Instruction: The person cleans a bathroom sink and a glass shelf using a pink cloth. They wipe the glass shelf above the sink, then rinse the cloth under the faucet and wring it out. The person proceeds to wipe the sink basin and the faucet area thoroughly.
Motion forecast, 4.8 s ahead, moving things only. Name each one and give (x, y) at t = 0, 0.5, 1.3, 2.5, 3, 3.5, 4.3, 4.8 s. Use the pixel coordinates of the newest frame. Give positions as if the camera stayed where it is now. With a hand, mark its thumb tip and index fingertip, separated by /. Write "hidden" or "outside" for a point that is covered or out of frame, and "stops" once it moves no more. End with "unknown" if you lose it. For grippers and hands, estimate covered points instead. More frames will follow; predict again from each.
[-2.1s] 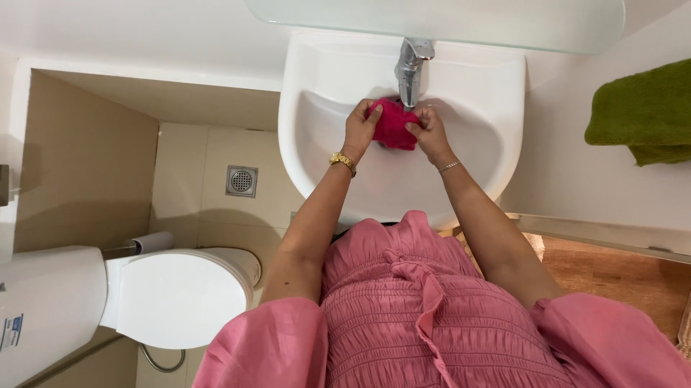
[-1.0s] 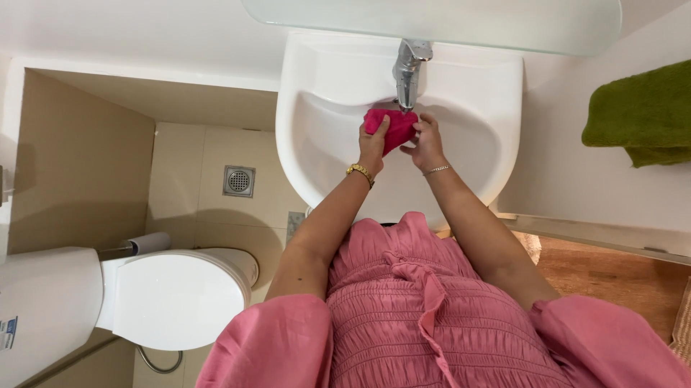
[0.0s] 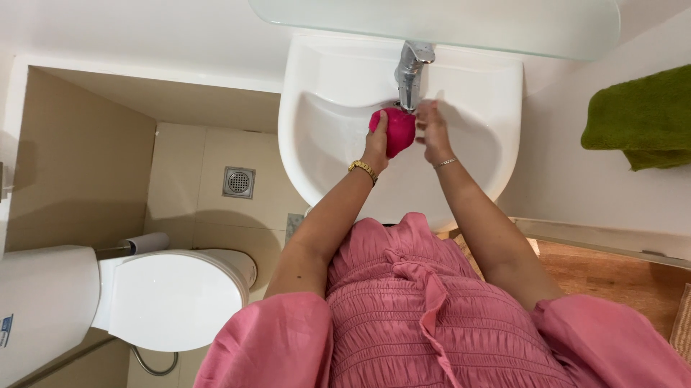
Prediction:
pink cloth: (397, 130) (400, 128) (397, 139) (402, 155) (393, 158) (389, 162) (385, 156) (369, 171)
left hand: (387, 105)/(382, 120) (384, 108)/(392, 115) (399, 118)/(392, 128) (422, 151)/(412, 147) (390, 127)/(388, 132) (391, 125)/(403, 134) (418, 162)/(404, 166) (412, 169)/(391, 170)
right hand: (433, 99)/(416, 105) (439, 76)/(434, 49) (417, 118)/(434, 107) (414, 126)/(390, 138) (394, 133)/(399, 139) (364, 157)/(376, 156) (354, 183)/(363, 184) (368, 171)/(371, 178)

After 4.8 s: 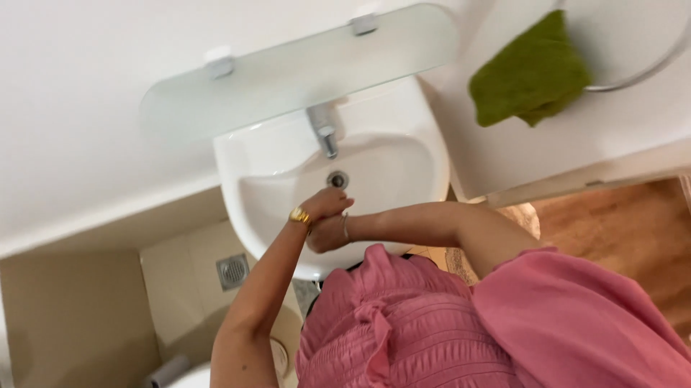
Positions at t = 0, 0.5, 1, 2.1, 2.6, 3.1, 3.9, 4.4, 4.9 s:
pink cloth: (326, 220) (341, 217) (329, 224) (429, 190) (391, 212) (372, 201) (399, 179) (435, 200) (469, 169)
left hand: (357, 204)/(342, 211) (364, 205)/(346, 214) (354, 213)/(338, 221) (432, 192)/(433, 181) (393, 214)/(395, 198) (364, 181)/(365, 175) (368, 153)/(378, 139) (420, 210)/(417, 169) (437, 205)/(446, 191)
right hand: (328, 218)/(334, 223) (318, 225)/(324, 230) (307, 234)/(311, 237) (426, 211)/(435, 173) (386, 217)/(398, 195) (396, 174)/(405, 145) (418, 181)/(415, 154) (433, 192)/(424, 171) (492, 217)/(476, 188)

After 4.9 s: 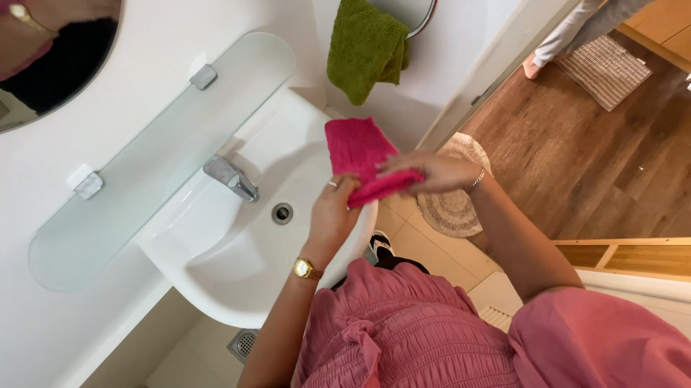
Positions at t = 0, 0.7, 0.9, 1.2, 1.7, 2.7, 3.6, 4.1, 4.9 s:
pink cloth: (364, 162) (344, 164) (331, 144) (345, 160) (353, 175) (352, 171) (324, 135) (356, 172) (327, 138)
left hand: (359, 204)/(359, 189) (333, 256)/(324, 241) (317, 269)/(310, 258) (305, 276)/(298, 269) (296, 270)/(293, 267) stops
right hand: (402, 193)/(377, 176) (343, 171)/(341, 143) (330, 151)/(327, 118) (344, 166)/(347, 132) (347, 182)/(358, 146) (346, 180)/(358, 144) (317, 146)/(315, 110) (347, 180)/(361, 142) (321, 145)/(324, 110)

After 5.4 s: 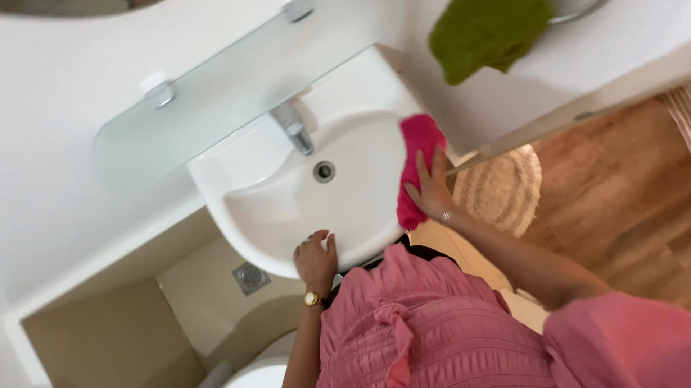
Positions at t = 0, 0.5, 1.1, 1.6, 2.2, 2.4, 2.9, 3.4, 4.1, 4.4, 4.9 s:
pink cloth: (419, 167) (408, 126) (351, 110) (402, 121) (411, 194) (418, 173) (375, 176) (408, 141) (363, 109) (385, 108) (373, 104)
right hand: (407, 183)/(418, 150) (399, 130)/(405, 101) (332, 120)/(323, 102) (399, 97)/(406, 79) (400, 204)/(428, 175) (403, 187)/(417, 153) (358, 201)/(354, 178) (403, 166)/(397, 142) (353, 100)/(353, 86) (381, 80)/(394, 74) (363, 73)/(386, 65)

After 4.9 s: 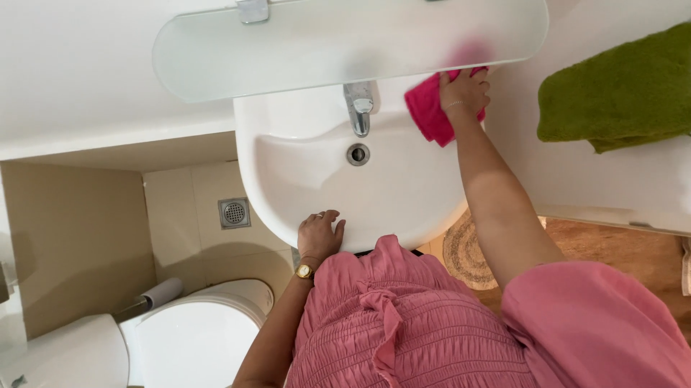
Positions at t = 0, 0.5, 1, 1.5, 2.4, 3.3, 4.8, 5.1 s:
pink cloth: (441, 105) (456, 113) (468, 149) (421, 107) (398, 113) (406, 106) (349, 233) (405, 221)
left hand: (342, 222)/(337, 216) (310, 190)/(303, 178) (275, 173)/(235, 153) stops
right hand: (446, 70)/(471, 70) (465, 87)/(486, 79) (462, 133)/(489, 114) (410, 88)/(420, 79) (397, 71)/(398, 65) (380, 114)/(382, 92) (326, 236)/(328, 222) (378, 232)/(378, 216)

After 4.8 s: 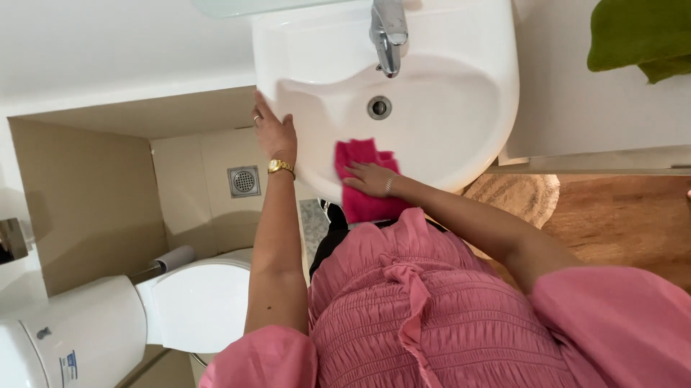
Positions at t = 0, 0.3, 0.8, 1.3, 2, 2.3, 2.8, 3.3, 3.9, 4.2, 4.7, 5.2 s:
pink cloth: (367, 180) (424, 166) (479, 105) (477, 143) (344, 184) (322, 180) (276, 110) (274, 99) (352, 59) (325, 65) (324, 70) (355, 101)
left hand: (289, 118)/(254, 94) (289, 118)/(254, 93) (286, 116)/(252, 92) (289, 118)/(253, 93) (379, 175)/(360, 146) (346, 185)/(329, 161) (295, 108)/(269, 62) (300, 105)/(255, 94) (381, 72)/(369, 37) (332, 98)/(340, 60) (339, 97)/(335, 56) (359, 113)/(374, 102)
right hand: (345, 181)/(345, 170) (398, 176)/(396, 163) (466, 107)/(466, 87) (450, 154)/(469, 135) (357, 173)/(348, 166) (439, 147)/(444, 132) (454, 138)/(459, 129) (456, 141)/(461, 132) (462, 140)/(464, 132) (463, 137)/(466, 131) (460, 140)/(461, 133) (460, 143)/(463, 135)

